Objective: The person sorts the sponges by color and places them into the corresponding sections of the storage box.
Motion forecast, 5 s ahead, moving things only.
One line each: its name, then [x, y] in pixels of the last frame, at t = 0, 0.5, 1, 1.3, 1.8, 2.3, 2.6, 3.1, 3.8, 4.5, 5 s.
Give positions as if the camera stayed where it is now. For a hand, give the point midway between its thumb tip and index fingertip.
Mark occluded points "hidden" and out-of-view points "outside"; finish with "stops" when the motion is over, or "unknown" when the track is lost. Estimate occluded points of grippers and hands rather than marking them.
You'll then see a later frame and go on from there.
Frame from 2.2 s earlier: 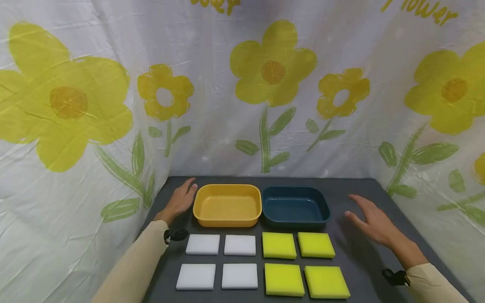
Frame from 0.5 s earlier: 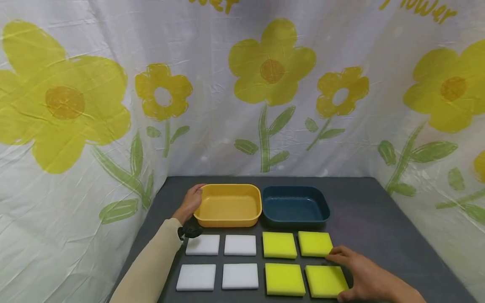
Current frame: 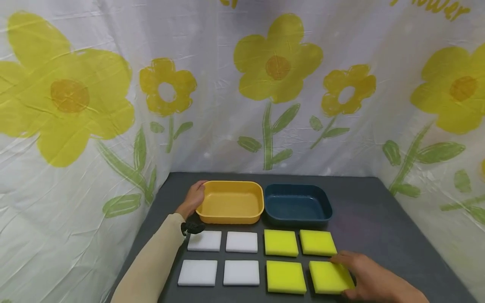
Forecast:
yellow sponge: [331, 277] [317, 222] [280, 191] [259, 187] [236, 195] [224, 200] [220, 201] stops
right hand: [327, 277] [313, 223] [278, 192] [256, 187] [235, 193] [224, 200] [220, 202] [217, 202] [245, 188] [279, 204] [292, 228]

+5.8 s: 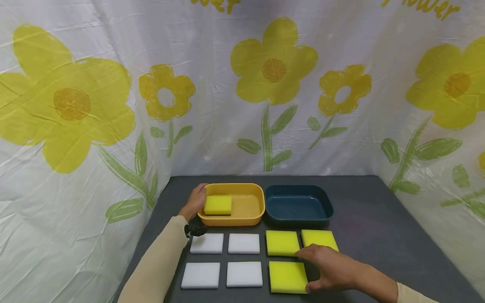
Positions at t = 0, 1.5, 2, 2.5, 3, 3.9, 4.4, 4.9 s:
yellow sponge: [288, 277] [278, 213] [257, 195] [240, 191] [229, 194] [220, 197] stops
right hand: [293, 272] [281, 213] [259, 194] [241, 191] [231, 193] [223, 200] [221, 201] [231, 191]

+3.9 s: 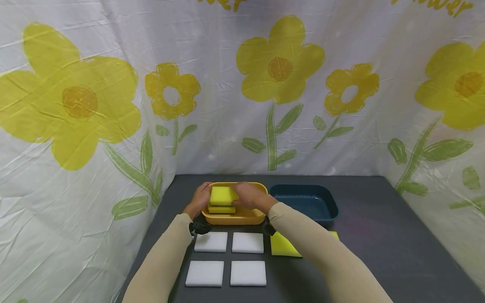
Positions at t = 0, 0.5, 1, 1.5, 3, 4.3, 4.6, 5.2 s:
yellow sponge: [334, 235] [334, 235] [334, 235] [334, 235] [334, 235] [325, 240] [325, 233] [304, 203]
right hand: [227, 199] [225, 200] [235, 190] [258, 186] [317, 224] [323, 242] [321, 234] [300, 203]

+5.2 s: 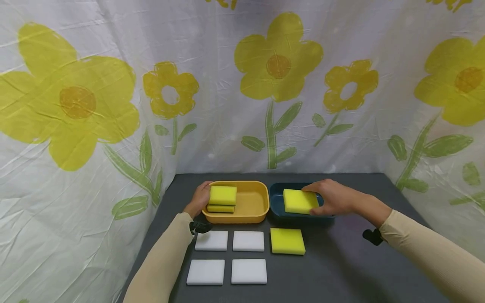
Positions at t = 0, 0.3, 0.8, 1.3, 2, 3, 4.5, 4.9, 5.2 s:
yellow sponge: [301, 201] [288, 194] [268, 193] [256, 196] [251, 201] [249, 202] [251, 207] stops
right hand: [300, 201] [287, 194] [267, 193] [254, 195] [251, 202] [252, 197] [286, 236] [287, 242] [286, 244]

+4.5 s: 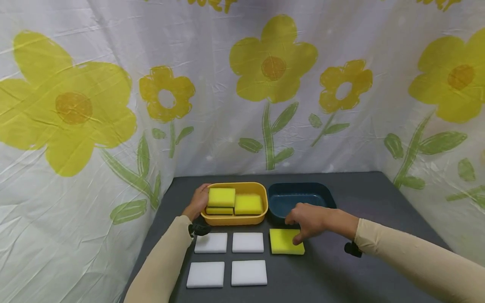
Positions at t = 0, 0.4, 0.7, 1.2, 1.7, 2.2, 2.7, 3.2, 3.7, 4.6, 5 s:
yellow sponge: [286, 242] [286, 242] [286, 241] [285, 232] [277, 207] [264, 195] [253, 196] [249, 198] stops
left hand: [206, 186] [207, 186] [206, 186] [206, 186] [206, 186] [206, 186] [206, 186] [206, 186] [206, 186] [207, 169] [228, 181]
right hand: [285, 236] [286, 242] [285, 244] [284, 233] [275, 208] [262, 196] [251, 196] [247, 197] [245, 199] [292, 170] [308, 173]

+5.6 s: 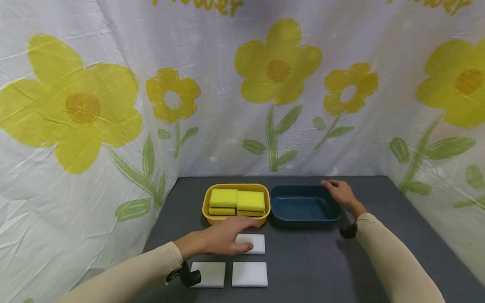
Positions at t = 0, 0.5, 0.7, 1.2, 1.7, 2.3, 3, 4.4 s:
white sponge: [249, 274] [249, 274] [249, 274] [253, 274] [253, 274] [282, 224] [306, 203] [315, 212]
left hand: [253, 235] [250, 277] [247, 278] [245, 277] [246, 276] [275, 225] [298, 203] [306, 206]

